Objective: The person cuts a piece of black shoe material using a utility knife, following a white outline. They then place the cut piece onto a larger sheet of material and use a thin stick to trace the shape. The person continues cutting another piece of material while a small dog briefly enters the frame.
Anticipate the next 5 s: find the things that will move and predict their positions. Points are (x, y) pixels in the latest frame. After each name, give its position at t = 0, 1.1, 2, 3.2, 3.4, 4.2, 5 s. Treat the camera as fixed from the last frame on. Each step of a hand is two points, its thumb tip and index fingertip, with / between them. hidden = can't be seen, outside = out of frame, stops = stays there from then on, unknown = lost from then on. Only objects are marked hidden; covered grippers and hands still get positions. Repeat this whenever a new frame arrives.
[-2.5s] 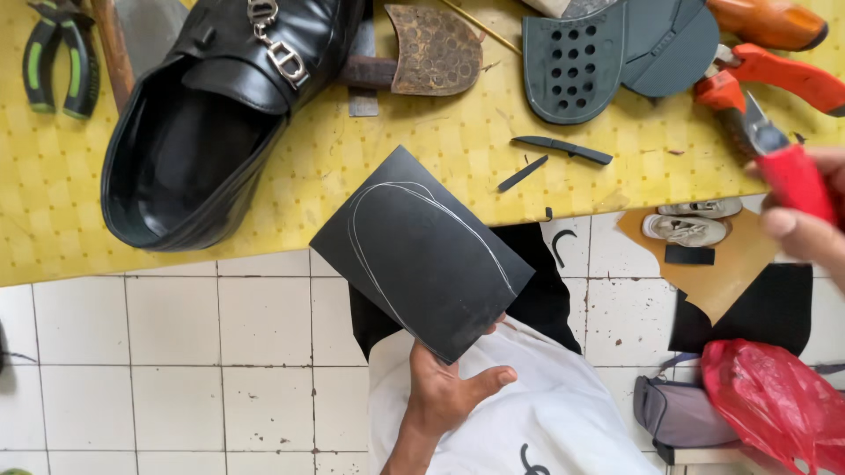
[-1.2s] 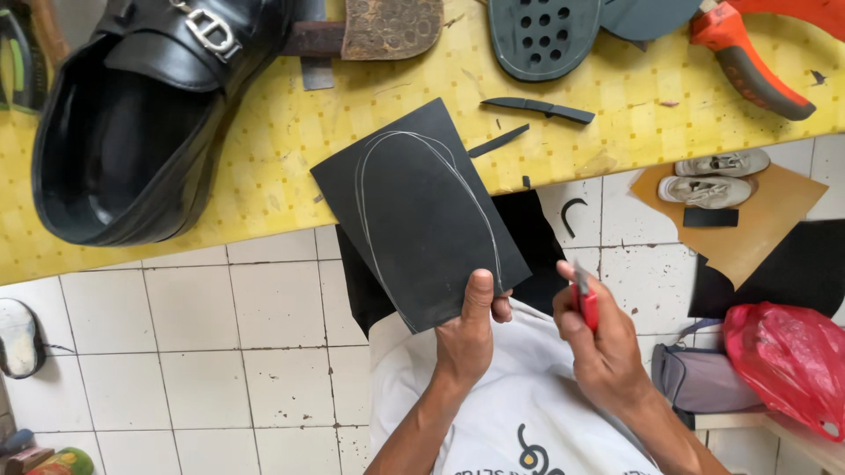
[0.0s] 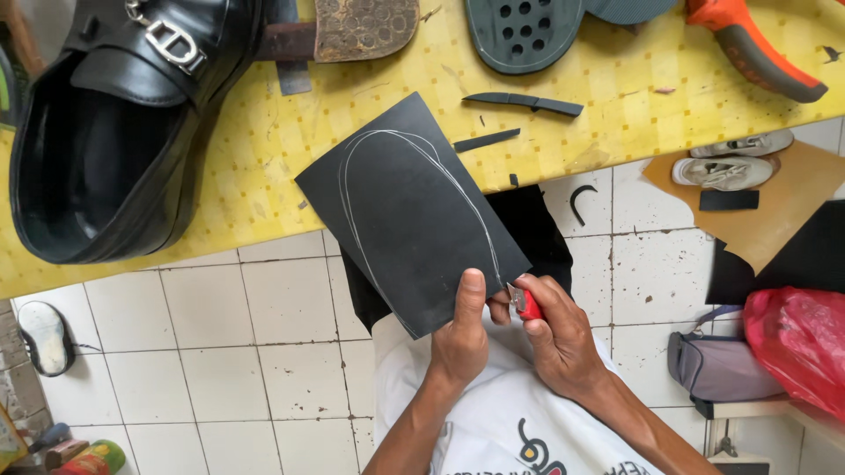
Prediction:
black sole sheet with white outline: (413, 215) (413, 217) (413, 218) (407, 248) (408, 268) (482, 334) (469, 293)
red utility knife: (526, 302) (525, 298) (525, 287) (511, 280) (513, 301) (598, 293) (567, 264)
left hand: (474, 280)/(507, 321) (473, 280)/(509, 323) (474, 281)/(508, 324) (461, 325)/(487, 373) (458, 354)/(481, 410) (506, 413)/(493, 459) (453, 300)/(468, 263)
right hand: (536, 331)/(519, 288) (540, 324)/(513, 304) (536, 307)/(509, 266) (508, 293)/(496, 251) (521, 327)/(498, 270) (625, 307)/(569, 268) (529, 289)/(528, 236)

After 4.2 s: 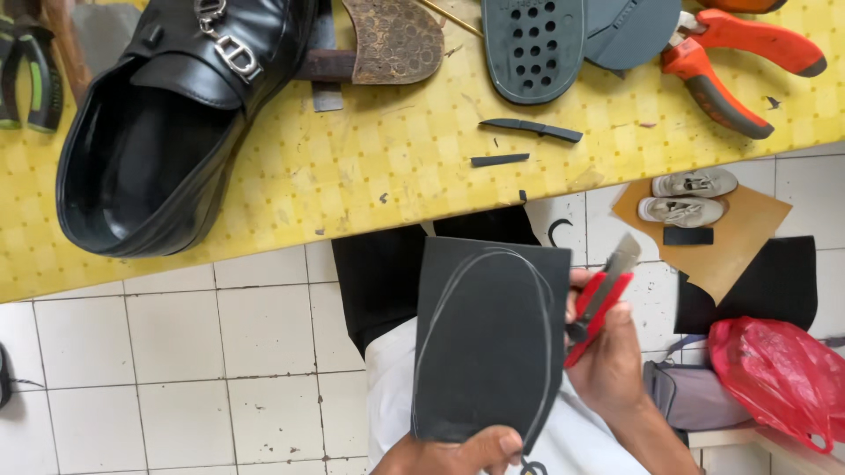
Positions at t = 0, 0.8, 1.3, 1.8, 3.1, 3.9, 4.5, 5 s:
black sole sheet with white outline: (488, 343) (477, 303) (487, 308) (492, 307) (492, 305) (491, 307) stops
red utility knife: (598, 301) (570, 273) (573, 360) (566, 357) (571, 344) (568, 325) (562, 307) (569, 310)
left hand: (511, 423)/(500, 470) (464, 308)/(472, 278) (473, 307)/(474, 278) (485, 311)/(486, 280) (492, 310)/(489, 278) (490, 312)/(489, 279) (487, 313)/(486, 278) (477, 299)/(481, 272)
right hand: (625, 311)/(569, 280) (537, 296)/(532, 250) (584, 385)/(564, 337) (574, 381)/(554, 338) (578, 368)/(560, 320) (575, 347)/(554, 301) (572, 327)/(548, 285) (573, 330)/(557, 284)

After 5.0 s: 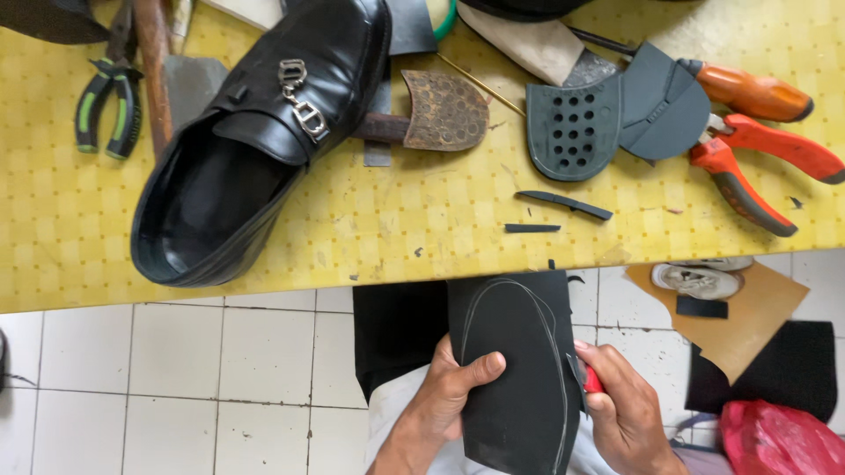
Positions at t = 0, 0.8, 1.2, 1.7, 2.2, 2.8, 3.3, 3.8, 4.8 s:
black sole sheet with white outline: (515, 372) (517, 372) (519, 371) (520, 372) (519, 374) (519, 372) (514, 374) (508, 377) (468, 364)
red utility knife: (591, 379) (597, 374) (597, 370) (601, 363) (598, 353) (595, 342) (596, 333) (582, 321) (558, 298)
left hand: (502, 358)/(505, 328) (509, 338)/(513, 314) (514, 339)/(518, 322) (514, 344)/(520, 323) (516, 346)/(522, 329) (513, 346)/(522, 329) (510, 349)/(517, 329) (503, 351)/(514, 321) (473, 333)/(483, 285)
right hand: (595, 401)/(580, 350) (602, 400)/(581, 350) (608, 392)/(584, 349) (607, 384)/(586, 344) (601, 369)/(582, 337) (597, 359)/(575, 322) (592, 347)/(570, 314) (589, 336)/(564, 314) (562, 310)/(541, 301)

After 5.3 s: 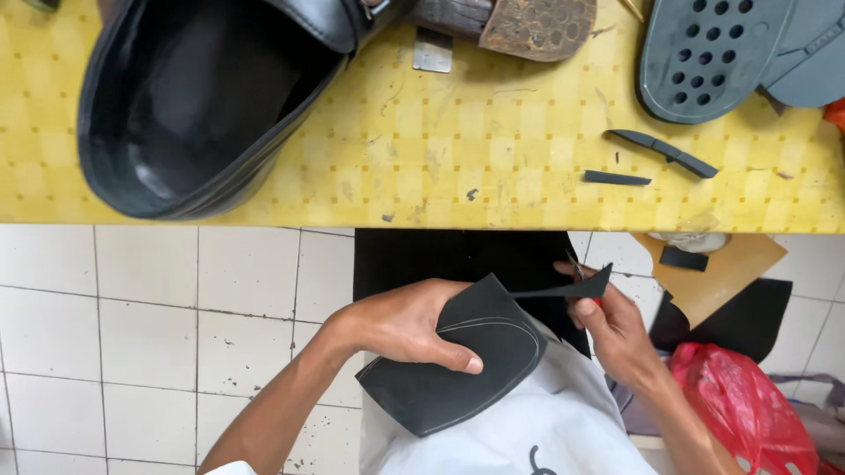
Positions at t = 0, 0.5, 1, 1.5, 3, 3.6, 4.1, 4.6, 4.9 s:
black sole sheet with white outline: (456, 359) (475, 393) (482, 301) (504, 294) (504, 295) (544, 323) (528, 309) (521, 310) (513, 312)
red utility knife: (590, 296) (613, 331) (603, 333) (644, 324) (604, 342) (634, 416) (623, 400) (618, 394) (612, 388)
left hand: (481, 373)/(496, 342) (513, 402)/(517, 356) (525, 427)/(529, 367) (535, 329)/(517, 283) (535, 325)/(520, 287) (574, 377)/(567, 327) (589, 383)/(575, 347) (578, 382)/(573, 354) (572, 388)/(577, 371)
right hand: (587, 307)/(561, 278) (592, 368)/(564, 323) (568, 347)/(571, 329) (607, 331)/(599, 298) (617, 371)/(596, 314) (650, 437)/(629, 405) (634, 436)/(622, 381) (631, 428)/(608, 371) (623, 417)/(604, 368)

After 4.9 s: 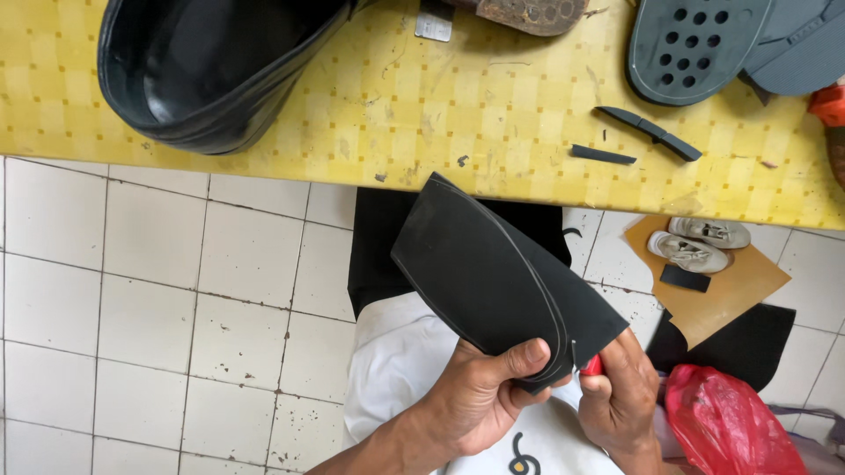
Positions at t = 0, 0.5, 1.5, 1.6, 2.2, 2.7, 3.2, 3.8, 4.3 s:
black sole sheet with white outline: (496, 282) (508, 309) (516, 316) (513, 316) (531, 328) (534, 319) (535, 319) (529, 316) (526, 315)
red utility knife: (590, 364) hidden hidden hidden hidden hidden hidden hidden (609, 365)
left hand: (548, 356)/(556, 343) (545, 386)/(554, 364) (543, 370)/(549, 338) (541, 368)/(548, 339) (559, 390)/(565, 345) (566, 382)/(574, 345) (561, 382)/(572, 345) (554, 367)/(564, 331) (534, 338)/(545, 314)
right hand: (598, 389)/(584, 347) (602, 410)/(597, 402) (603, 418)/(596, 404) (600, 399)/(587, 377) (601, 405)/(598, 388) (601, 395)/(607, 369) (589, 376)/(605, 341) (602, 366)/(608, 333) (600, 364)/(602, 333)

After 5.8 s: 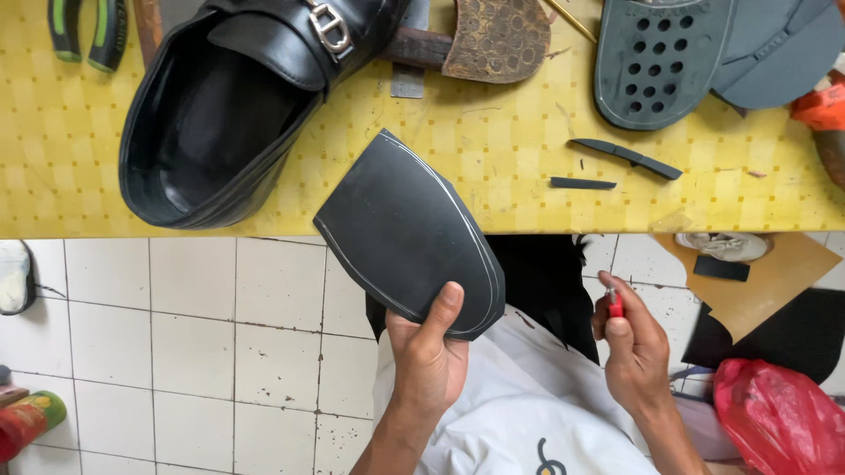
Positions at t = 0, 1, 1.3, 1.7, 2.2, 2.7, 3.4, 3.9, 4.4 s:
black sole sheet with white outline: (409, 237) (458, 251) (455, 253) (450, 260) (456, 270) (610, 372) (484, 291) (463, 343) (524, 224)
red utility knife: (614, 303) (574, 335) (572, 330) (572, 330) (576, 331) (637, 268) (720, 215) outside outside
left hand: (455, 293)/(438, 251) (524, 304)/(509, 271) (517, 304)/(506, 274) (512, 314)/(504, 282) (518, 328)/(516, 303) (617, 467)/(587, 375) (512, 383)/(478, 302) (388, 352)/(410, 294) (486, 174)/(506, 160)
right hand: (618, 325)/(605, 287) (577, 363)/(562, 306) (575, 358)/(561, 300) (577, 361)/(551, 303) (578, 358)/(553, 303) (619, 312)/(627, 271) (671, 254)/(718, 169) (548, 45)/outside outside

